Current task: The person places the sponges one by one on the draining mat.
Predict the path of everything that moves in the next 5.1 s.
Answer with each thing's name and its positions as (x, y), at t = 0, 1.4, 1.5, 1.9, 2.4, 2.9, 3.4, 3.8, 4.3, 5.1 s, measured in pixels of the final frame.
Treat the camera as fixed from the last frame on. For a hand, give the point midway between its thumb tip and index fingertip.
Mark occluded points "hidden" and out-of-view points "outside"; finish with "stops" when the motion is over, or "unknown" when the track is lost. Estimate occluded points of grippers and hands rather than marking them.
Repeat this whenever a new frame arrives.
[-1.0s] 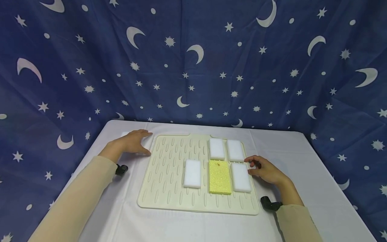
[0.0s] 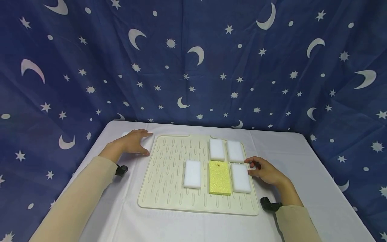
white sponge: (145, 142) (158, 141) (160, 141) (166, 141) (171, 143) (177, 144) (182, 144) (186, 145) (190, 146) (195, 147)
left hand: (150, 143) (165, 141) (166, 141) (172, 142) (177, 144) (183, 144) (188, 145) (191, 145) (196, 146) (201, 147)

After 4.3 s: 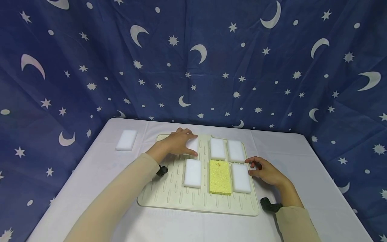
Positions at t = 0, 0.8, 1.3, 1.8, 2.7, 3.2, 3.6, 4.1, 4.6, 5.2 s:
left hand: (197, 146) (201, 146) (202, 147) (201, 147) (202, 147) (201, 145) (195, 143) (187, 142) (178, 141) (168, 138)

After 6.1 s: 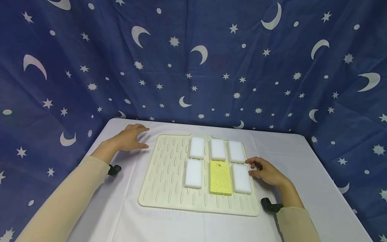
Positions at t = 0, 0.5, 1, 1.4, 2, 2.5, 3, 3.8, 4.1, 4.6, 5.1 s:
white sponge: (127, 139) (127, 139) (127, 139) (127, 139) (127, 139) (128, 139) (128, 139) (129, 138) (130, 139) (134, 139) (139, 139)
left hand: (148, 137) (141, 138) (137, 139) (136, 140) (135, 141) (135, 140) (135, 140) (135, 139) (136, 140) (141, 140) (146, 140)

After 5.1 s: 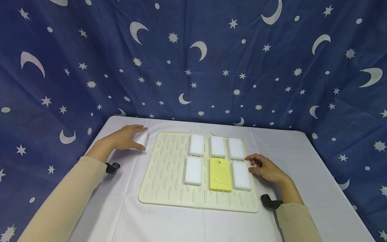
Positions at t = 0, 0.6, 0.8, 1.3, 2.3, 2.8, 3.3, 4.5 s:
white sponge: (138, 137) (145, 137) (147, 136) (153, 138) (163, 139) (168, 140) (172, 141) (173, 142)
left hand: (146, 138) (152, 137) (154, 137) (160, 138) (170, 140) (174, 141) (178, 142) (179, 142)

